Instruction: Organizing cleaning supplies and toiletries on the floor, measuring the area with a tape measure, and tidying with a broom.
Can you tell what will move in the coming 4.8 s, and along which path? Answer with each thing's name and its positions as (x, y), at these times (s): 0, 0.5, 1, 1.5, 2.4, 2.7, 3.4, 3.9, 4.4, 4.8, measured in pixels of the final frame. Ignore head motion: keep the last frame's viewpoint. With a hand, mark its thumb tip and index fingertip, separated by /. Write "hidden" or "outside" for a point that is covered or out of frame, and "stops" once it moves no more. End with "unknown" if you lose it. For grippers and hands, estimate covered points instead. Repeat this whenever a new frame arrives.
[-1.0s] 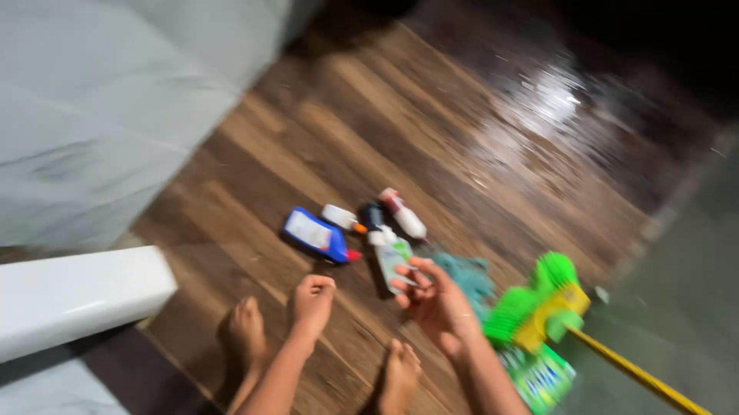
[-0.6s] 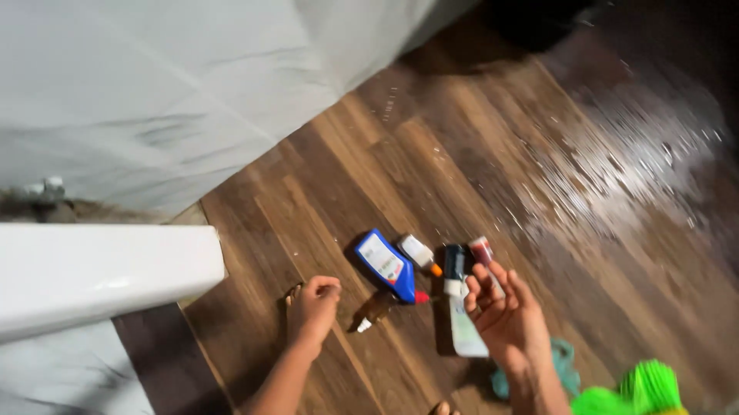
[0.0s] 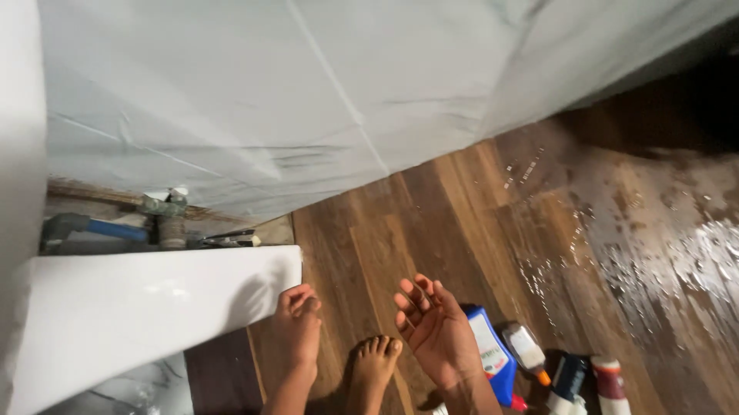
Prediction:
black and silver plastic wrapper: (225, 239) (225, 239) (225, 239) (226, 233) (362, 206) stops
small white soap piece: (254, 241) (254, 241) (254, 241) (254, 241) (254, 241) (254, 241) hidden hidden hidden (287, 225)
left hand: (315, 299)/(309, 291) (313, 244)/(303, 233) (273, 233)/(263, 233) (270, 237)/(265, 236) (297, 241)/(302, 236) (316, 242)/(312, 235) (282, 243)/(266, 243) (262, 245)/(254, 244) (275, 248)/(265, 249) (286, 234)/(275, 228)
right hand: (439, 285)/(420, 281) (393, 213)/(375, 212) (397, 203)/(380, 201) (373, 223)/(356, 224) (391, 228)/(378, 226) (385, 223)/(367, 221) (385, 216)/(365, 213) stops

